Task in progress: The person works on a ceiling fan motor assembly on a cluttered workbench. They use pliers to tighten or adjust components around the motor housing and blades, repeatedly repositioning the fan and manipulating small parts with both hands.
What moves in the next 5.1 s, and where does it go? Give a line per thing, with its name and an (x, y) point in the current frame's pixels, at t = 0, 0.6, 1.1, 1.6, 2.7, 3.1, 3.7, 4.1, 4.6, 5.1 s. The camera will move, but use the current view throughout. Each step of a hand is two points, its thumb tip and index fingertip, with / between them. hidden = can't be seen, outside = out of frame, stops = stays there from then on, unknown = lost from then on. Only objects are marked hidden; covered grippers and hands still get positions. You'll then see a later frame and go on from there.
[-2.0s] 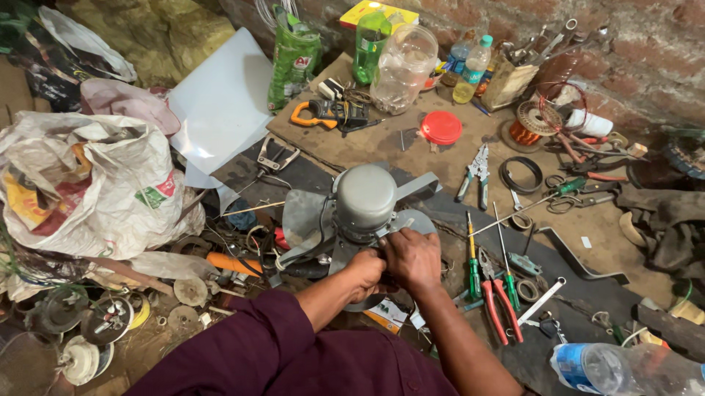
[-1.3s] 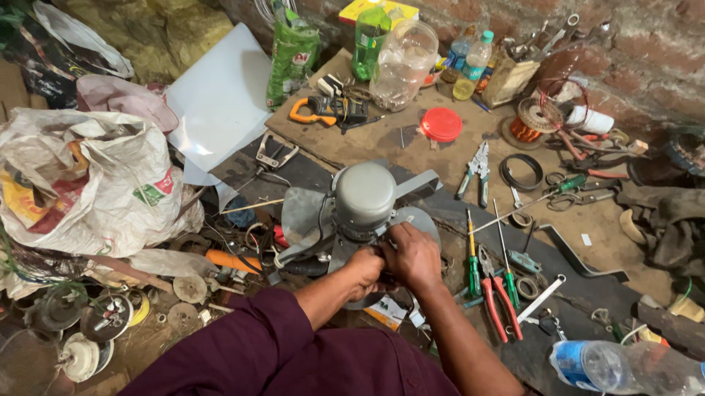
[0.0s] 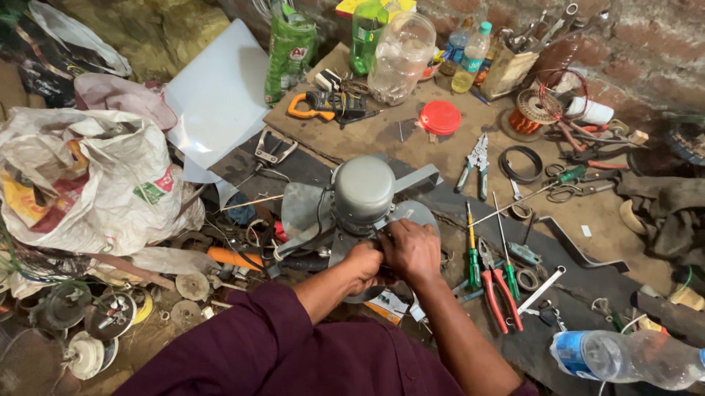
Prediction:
red-handled pliers: (495, 284) (495, 284) (495, 284) (495, 284) (502, 279) (473, 282) (400, 268) (397, 263) (402, 256) (410, 278)
right hand: (381, 237)/(393, 238) (382, 233)/(393, 233) (383, 232)/(394, 236) (383, 235)/(394, 234) (496, 298)/(515, 290) (468, 317)/(472, 295) (426, 313)/(423, 275) (425, 308)/(420, 270) (428, 301)/(422, 266) (442, 312)/(424, 300)

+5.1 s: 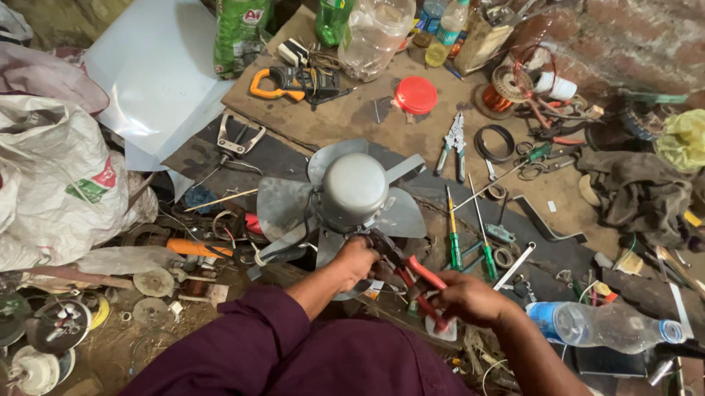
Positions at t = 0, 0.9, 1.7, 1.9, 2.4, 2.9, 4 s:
red-handled pliers: (410, 275) (402, 257) (408, 266) (406, 269) (487, 310) (426, 258) (413, 250)
left hand: (386, 250)/(392, 249) (386, 249)/(388, 247) (381, 250)/(387, 249) (384, 252)/(388, 254) (341, 216)/(391, 177) (359, 225)/(392, 174) (355, 222)/(389, 171)
right hand: (441, 303)/(419, 290) (426, 291)/(423, 262) (431, 300)/(424, 289) (430, 302)/(416, 276) (481, 351)/(477, 316) (448, 296)/(439, 260) (425, 278)/(424, 253)

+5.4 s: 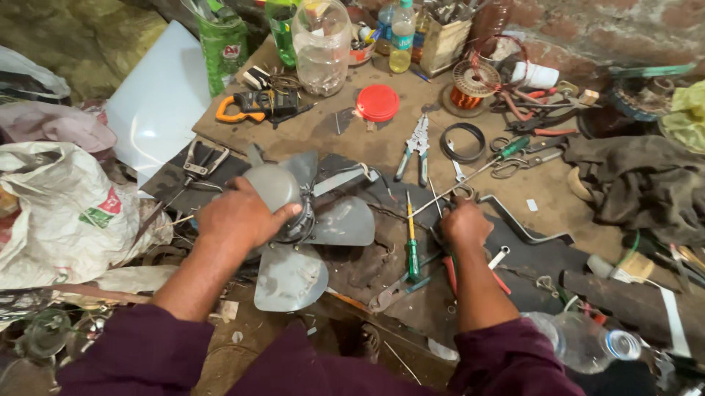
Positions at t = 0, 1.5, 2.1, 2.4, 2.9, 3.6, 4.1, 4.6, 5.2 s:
grey fan motor assembly with blades: (280, 206) (266, 204) stops
bent grey metal bracket: (521, 231) (452, 181) (320, 272) (321, 274) (320, 263) (310, 252) (306, 242) stops
left hand: (297, 206)/(234, 185) (294, 285)/(292, 271) (334, 285)/(337, 288) (333, 282)/(338, 282) (344, 273)/(347, 277) (345, 258)/(346, 266) (344, 257)/(345, 262) (342, 259)/(344, 265) (343, 260)/(344, 268)
right hand: (446, 210)/(454, 199) (461, 177)/(470, 177) (328, 263)/(339, 262) (329, 260)/(333, 247) (318, 250)/(319, 242) (314, 242)/(322, 239) (310, 239)/(317, 236) (315, 242)/(322, 237) (309, 239)/(316, 235)

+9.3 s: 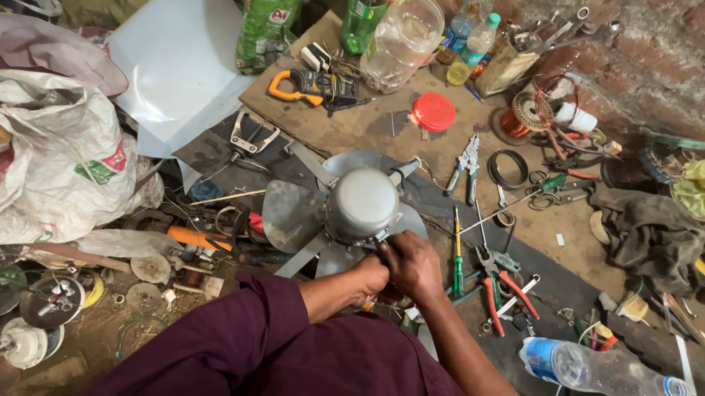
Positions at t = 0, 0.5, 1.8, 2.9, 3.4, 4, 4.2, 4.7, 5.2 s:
bent grey metal bracket: (383, 240) (383, 241) (381, 240) (380, 239) (381, 238) (380, 239) (380, 239) (380, 239) (391, 266)
right hand: (382, 247)/(390, 244) (382, 247)/(389, 246) (378, 247)/(388, 243) (379, 245)/(387, 241) (380, 243)/(387, 243) (381, 246)/(387, 244) (379, 247)/(392, 243) (380, 245)/(386, 242) (438, 260)/(447, 253)

